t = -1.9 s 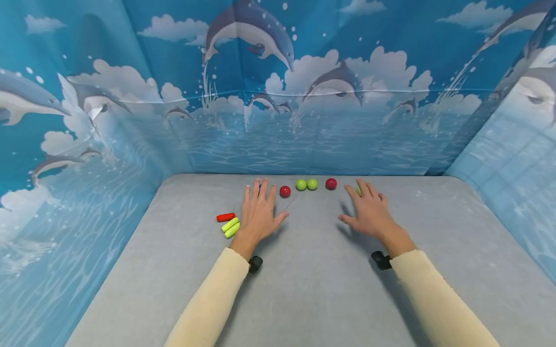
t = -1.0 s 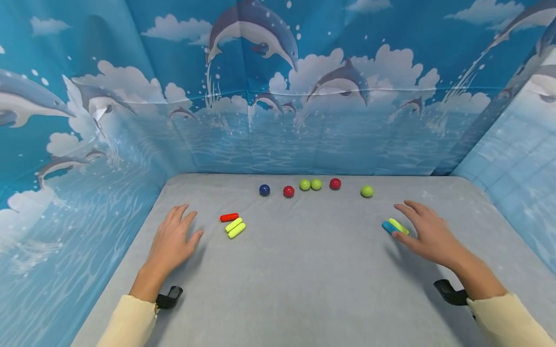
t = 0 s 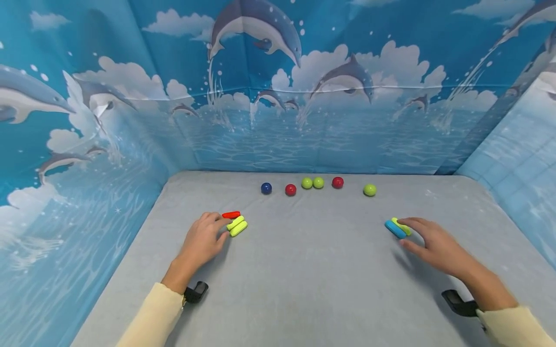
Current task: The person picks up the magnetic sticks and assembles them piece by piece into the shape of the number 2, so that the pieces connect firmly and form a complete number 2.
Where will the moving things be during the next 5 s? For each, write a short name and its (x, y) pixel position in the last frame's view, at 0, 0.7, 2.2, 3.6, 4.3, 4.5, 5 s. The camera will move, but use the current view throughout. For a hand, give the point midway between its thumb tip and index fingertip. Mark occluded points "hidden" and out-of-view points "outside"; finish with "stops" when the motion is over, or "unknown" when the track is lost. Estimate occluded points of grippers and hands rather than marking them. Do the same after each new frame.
yellow magnetic stick: (239, 228) (243, 231) (307, 214) (307, 214) (306, 213) (307, 213) (310, 207)
green magnetic ball: (370, 190) (370, 190) (370, 190) (343, 200) (335, 205) stops
left hand: (238, 228) (248, 235) (315, 215) (315, 215) (314, 214) (315, 214) (318, 209)
right hand: (404, 233) (384, 232) (376, 198) (350, 201) (342, 206) stops

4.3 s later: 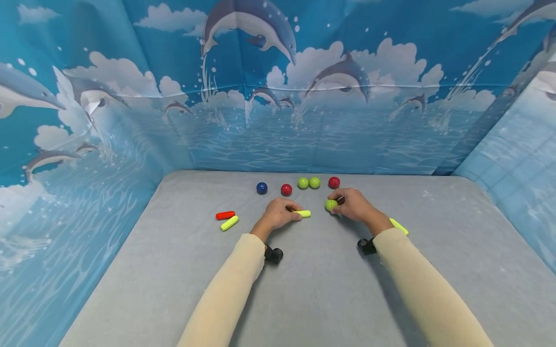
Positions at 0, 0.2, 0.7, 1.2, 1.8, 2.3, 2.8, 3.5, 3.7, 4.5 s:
yellow magnetic stick: (301, 213) (302, 213) (306, 207) (312, 205) (315, 204) (315, 204) (310, 202) stops
left hand: (310, 214) (310, 214) (314, 209) (320, 206) (324, 203) (323, 203) (293, 183) (286, 185) (296, 189) (297, 196)

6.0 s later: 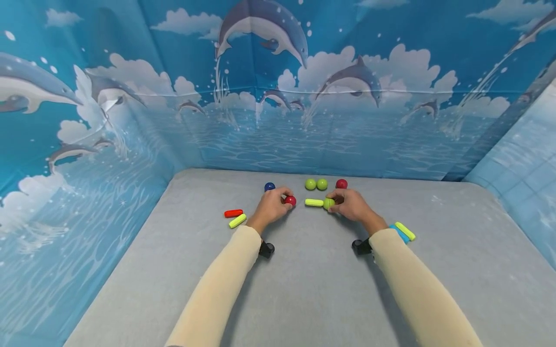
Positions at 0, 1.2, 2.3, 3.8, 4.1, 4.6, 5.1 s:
green magnetic ball: (329, 204) (329, 203) (328, 205) (326, 211) stops
yellow magnetic stick: (406, 230) (406, 230) (406, 230) (406, 230) (406, 233) (408, 231) (390, 236)
left hand: (300, 201) (308, 201) (307, 202) (323, 211) (331, 212) stops
right hand: (336, 204) (335, 203) (335, 206) (413, 235) (417, 235) (417, 233) (396, 237)

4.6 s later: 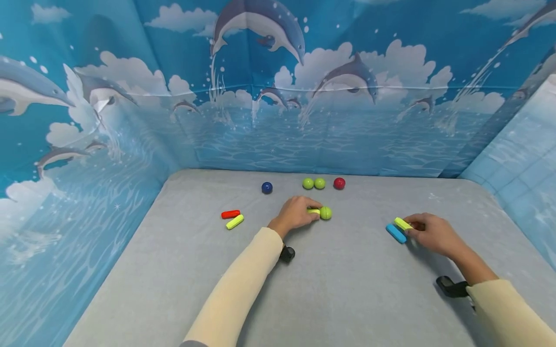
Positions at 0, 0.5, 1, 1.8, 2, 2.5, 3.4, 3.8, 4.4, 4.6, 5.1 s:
yellow magnetic stick: (405, 226) (388, 232) (360, 233) (340, 225) (336, 224) (330, 224) stops
right hand: (414, 227) (394, 232) (365, 232) (344, 225) (340, 224) (337, 225) (337, 224) (350, 201) (337, 184) (333, 183) (332, 187)

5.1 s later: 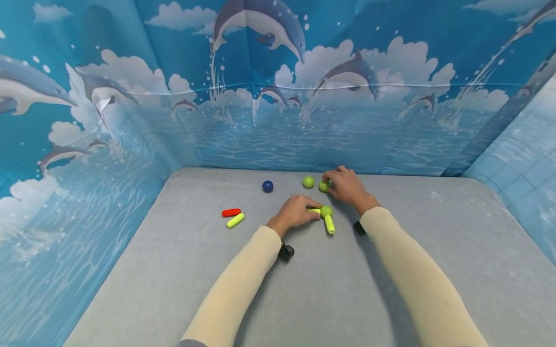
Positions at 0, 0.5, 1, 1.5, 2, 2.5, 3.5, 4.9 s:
green magnetic ball: (324, 186) (328, 180) (342, 199) (360, 229) (355, 241) (348, 244) (335, 236) (330, 233)
right hand: (333, 186) (334, 181) (348, 200) (368, 229) (365, 242) (357, 244) (344, 238) (339, 234)

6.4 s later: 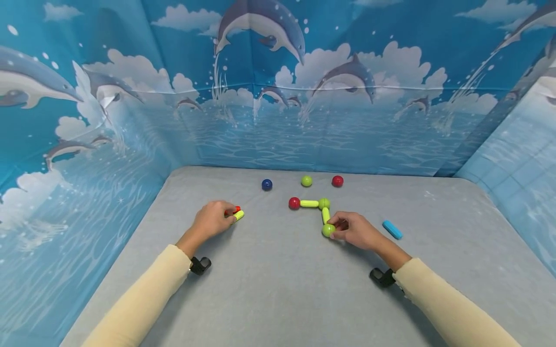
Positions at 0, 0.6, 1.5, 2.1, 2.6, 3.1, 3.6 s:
yellow magnetic stick: (236, 217) (236, 219) (276, 229) (292, 227) (307, 224) (315, 227) (315, 229)
left hand: (244, 216) (246, 221) (286, 231) (303, 229) (318, 224) (325, 228) (324, 228)

